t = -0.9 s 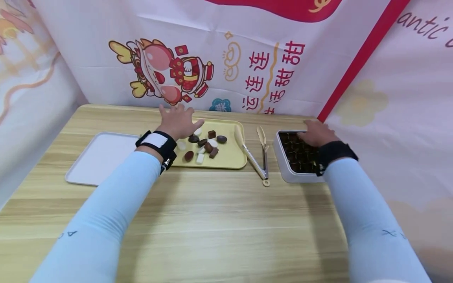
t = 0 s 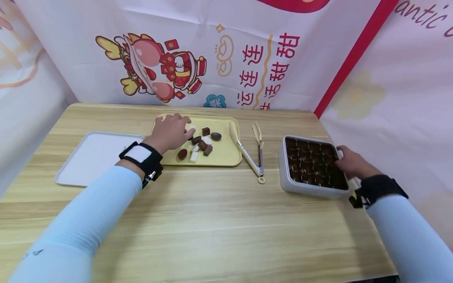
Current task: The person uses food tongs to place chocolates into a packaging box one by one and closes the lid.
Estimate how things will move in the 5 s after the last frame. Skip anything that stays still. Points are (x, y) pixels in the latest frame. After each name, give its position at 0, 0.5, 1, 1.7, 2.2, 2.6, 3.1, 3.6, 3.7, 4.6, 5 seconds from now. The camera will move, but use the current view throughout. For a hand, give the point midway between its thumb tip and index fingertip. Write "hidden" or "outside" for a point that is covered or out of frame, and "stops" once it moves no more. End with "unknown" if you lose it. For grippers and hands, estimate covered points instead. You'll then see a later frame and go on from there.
square tin box with compartments: (314, 164) (309, 210) (253, 218) (211, 201) stops
yellow-tipped food tongs: (253, 153) (253, 153) (253, 153) (253, 153) (244, 142) (246, 135) (241, 142) (249, 148) (248, 146) (244, 137) (240, 141)
dark oval chocolate: (216, 136) (216, 136) (216, 136) (216, 136) (216, 136) (216, 136) (213, 134) (212, 140) (212, 140) (213, 140) (206, 142)
left hand: (189, 127) (203, 157) (205, 187) (178, 174) (176, 172) stops
right hand: (332, 155) (331, 195) (275, 195) (239, 165) (240, 137) (242, 136) (237, 145) (244, 152) (244, 150) (240, 142) (240, 149)

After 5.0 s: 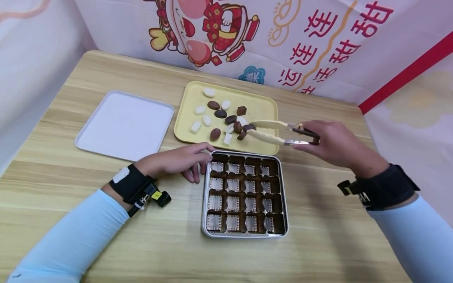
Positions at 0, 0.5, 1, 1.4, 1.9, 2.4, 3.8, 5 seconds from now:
yellow-tipped food tongs: (295, 134) (270, 154) (263, 144) (252, 143) (266, 138) (265, 110) (263, 107) (273, 143)
dark oval chocolate: (248, 128) (220, 159) (220, 162) (218, 163) stops
dark oval chocolate: (221, 113) (221, 113) (221, 113) (221, 113) (221, 113) (221, 113) (222, 110) (236, 164)
right hand: (292, 144) (262, 155) (253, 150) (250, 151) (260, 142) (260, 115) (255, 113) (265, 150)

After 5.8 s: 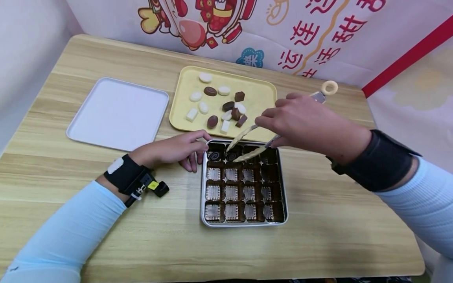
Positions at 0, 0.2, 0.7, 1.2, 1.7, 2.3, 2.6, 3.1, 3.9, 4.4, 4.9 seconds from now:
yellow-tipped food tongs: (273, 130) (274, 130) (260, 91) (243, 90) (242, 89) (245, 97) (271, 112) (301, 136) (290, 130) (295, 130) (298, 110)
brown oval chocolate: (210, 91) (210, 91) (210, 91) (210, 91) (208, 90) (210, 95) (224, 109) (254, 149) (252, 154) stops
right hand: (263, 138) (264, 137) (253, 98) (236, 96) (233, 96) (236, 101) (260, 114) (290, 140) (283, 140) (285, 143) (286, 116)

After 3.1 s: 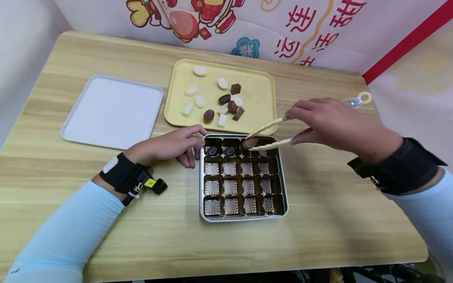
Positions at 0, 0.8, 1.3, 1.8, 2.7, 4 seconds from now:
yellow-tipped food tongs: (297, 128) (285, 122) (290, 122) (293, 100) (285, 101) (291, 112)
brown rectangular chocolate: (239, 114) (239, 114) (239, 114) (239, 114) (242, 119) (250, 124)
right hand: (285, 133) (278, 133) (280, 135) (281, 107) (274, 108) (281, 120)

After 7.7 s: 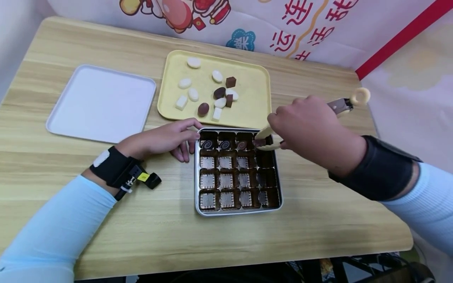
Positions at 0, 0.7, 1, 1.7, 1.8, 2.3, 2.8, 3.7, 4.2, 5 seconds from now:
yellow-tipped food tongs: (294, 127) (294, 102) (263, 98) (264, 105) (272, 110) (284, 113) (279, 109) (279, 109) (281, 119) (243, 132)
white oval chocolate: (220, 102) (220, 102) (220, 102) (226, 103) (235, 112) (241, 115) (241, 113) (242, 112) (227, 123) (210, 159)
right hand: (282, 141) (276, 109) (250, 103) (257, 109) (264, 113) (275, 113) (273, 113) (267, 115) (263, 123) (234, 142)

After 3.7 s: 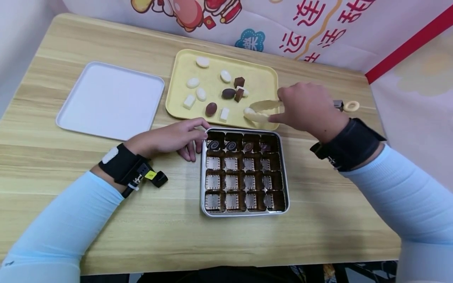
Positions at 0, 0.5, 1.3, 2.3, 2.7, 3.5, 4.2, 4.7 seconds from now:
yellow-tipped food tongs: (287, 111) (288, 121) (249, 133) (248, 132) (274, 87) (248, 93) (247, 94) (276, 126)
white oval chocolate: (249, 112) (234, 123) (216, 158) (213, 163) stops
white oval chocolate: (201, 94) (201, 94) (201, 94) (201, 94) (201, 94) (207, 91) (208, 91) (221, 124)
right hand: (274, 116) (270, 124) (240, 143) (240, 139) (255, 95) (239, 99) (235, 98) (263, 126)

